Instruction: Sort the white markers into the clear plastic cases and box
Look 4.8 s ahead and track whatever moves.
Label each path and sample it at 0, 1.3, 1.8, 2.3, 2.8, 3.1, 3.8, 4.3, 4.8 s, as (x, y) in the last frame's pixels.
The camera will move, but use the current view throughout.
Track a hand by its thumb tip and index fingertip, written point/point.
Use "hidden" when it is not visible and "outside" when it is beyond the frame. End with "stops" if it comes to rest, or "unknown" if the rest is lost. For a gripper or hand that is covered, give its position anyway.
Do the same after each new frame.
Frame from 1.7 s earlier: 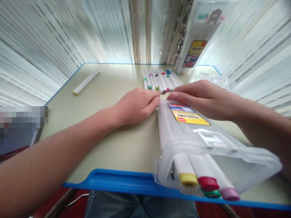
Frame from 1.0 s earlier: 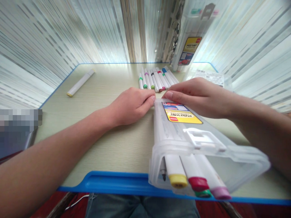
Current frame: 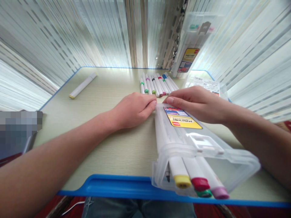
white marker with teal ends: hidden hidden hidden hidden (162, 101) (164, 92) (171, 82) (168, 71) (167, 64)
left hand: (156, 103)/(152, 112) (155, 104)/(152, 112) (156, 104)/(151, 112) (156, 103)/(152, 112) (156, 102)/(153, 108) (154, 97)/(153, 102) (150, 92)/(152, 95) (136, 70)/(143, 68) (124, 64)/(130, 64)
right hand: (164, 102)/(175, 113) (165, 102)/(172, 113) (164, 102)/(173, 113) (165, 102)/(168, 112) (166, 96)/(166, 103) (169, 89)/(168, 91) (190, 73)/(188, 73) (197, 68)/(196, 67) (200, 67)/(197, 59)

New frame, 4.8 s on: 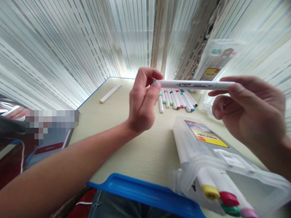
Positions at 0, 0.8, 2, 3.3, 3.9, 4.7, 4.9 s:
white marker with teal ends: (195, 85) (191, 90) (191, 91) (189, 92) (191, 94) (192, 91) (192, 91)
left hand: (159, 83)/(162, 82) (157, 91)/(160, 91) (164, 90)/(162, 91) (163, 89)/(169, 90) (173, 94)/(170, 95) (165, 85)/(170, 91) (165, 86)/(168, 92)
right hand: (225, 88)/(223, 82) (225, 89)/(227, 89) (220, 90)/(214, 90) (215, 88)/(205, 90) (209, 95)/(209, 91) (227, 82)/(212, 88) (224, 84)/(212, 88)

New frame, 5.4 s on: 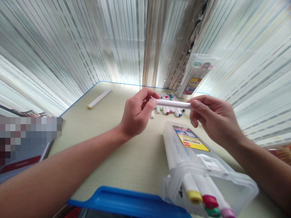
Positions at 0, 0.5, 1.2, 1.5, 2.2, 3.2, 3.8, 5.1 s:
white marker with teal ends: (175, 104) (177, 108) (179, 104) (178, 104) (178, 103) (177, 109) (176, 111) (181, 118)
left hand: (155, 100)/(159, 102) (167, 108)/(161, 110) (155, 101)/(161, 106) (155, 101)/(161, 105) (152, 99)/(160, 103) (162, 105)/(161, 110) (162, 106)/(161, 114) (167, 116)/(165, 124)
right hand: (190, 103)/(189, 106) (189, 106)/(188, 106) (201, 95)/(191, 100) (201, 95)/(193, 100) (203, 95)/(194, 101) (191, 102)/(188, 107) (190, 103)/(186, 108) (185, 109)/(183, 117)

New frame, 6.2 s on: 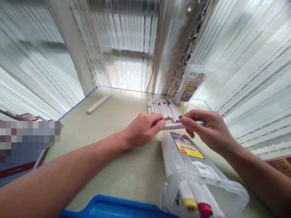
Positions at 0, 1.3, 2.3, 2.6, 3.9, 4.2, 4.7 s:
white marker with teal ends: (177, 126) (179, 124) (178, 124) (176, 123) (177, 111) stops
left hand: (165, 123)/(163, 130) (165, 122)/(163, 131) (165, 120)/(161, 130) (163, 119)/(160, 129) (157, 111)/(155, 120) (158, 113)/(151, 123) (160, 115)/(154, 121)
right hand: (179, 119)/(181, 128) (184, 118)/(185, 121) (183, 119)/(185, 123) (182, 120)/(183, 123) (205, 103)/(198, 109) (206, 103)/(197, 108) (203, 104)/(194, 107)

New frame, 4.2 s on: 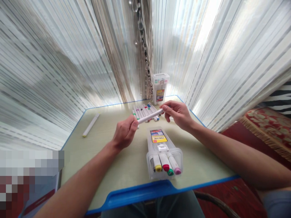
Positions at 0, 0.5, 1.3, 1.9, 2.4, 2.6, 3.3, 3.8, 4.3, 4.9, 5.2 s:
white marker with teal ends: (150, 116) (149, 116) (148, 113) (146, 111) (145, 113) (146, 113) (146, 114) (145, 116) (146, 115) (148, 115) (148, 115)
left hand: (137, 122)/(135, 130) (139, 122)/(136, 127) (136, 119)/(134, 120) (130, 112)/(131, 116) (132, 113)/(131, 115) (133, 114)/(132, 115) (133, 117)/(133, 116) (133, 116)/(134, 116) (135, 117)/(135, 116) stops
right hand: (163, 107)/(161, 110) (162, 107)/(160, 109) (162, 106)/(161, 108) (163, 105)/(161, 109) (159, 110)/(157, 110) (160, 108)/(158, 111) (158, 111)/(158, 112) (158, 112)/(158, 113) (156, 113)/(157, 114) (163, 108)/(158, 110) (160, 108)/(157, 111)

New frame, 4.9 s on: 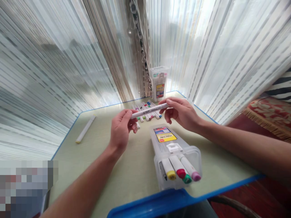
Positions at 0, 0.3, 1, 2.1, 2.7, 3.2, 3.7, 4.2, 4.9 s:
white marker with teal ends: (150, 110) (150, 110) (150, 112) (148, 113) (157, 120) (156, 120) (155, 121) (155, 122) (154, 123)
left hand: (133, 111)/(138, 113) (135, 112)/(136, 114) (138, 113)/(137, 116) (136, 113)/(139, 116) (151, 125)/(151, 128) (152, 127)/(153, 128) stops
right hand: (166, 101)/(160, 104) (163, 102)/(160, 106) (161, 102)/(161, 108) (159, 104)/(161, 111) (159, 106)/(158, 113) (159, 108)/(159, 116) (159, 108)/(160, 116) (159, 108)/(159, 116) (157, 113)/(159, 120)

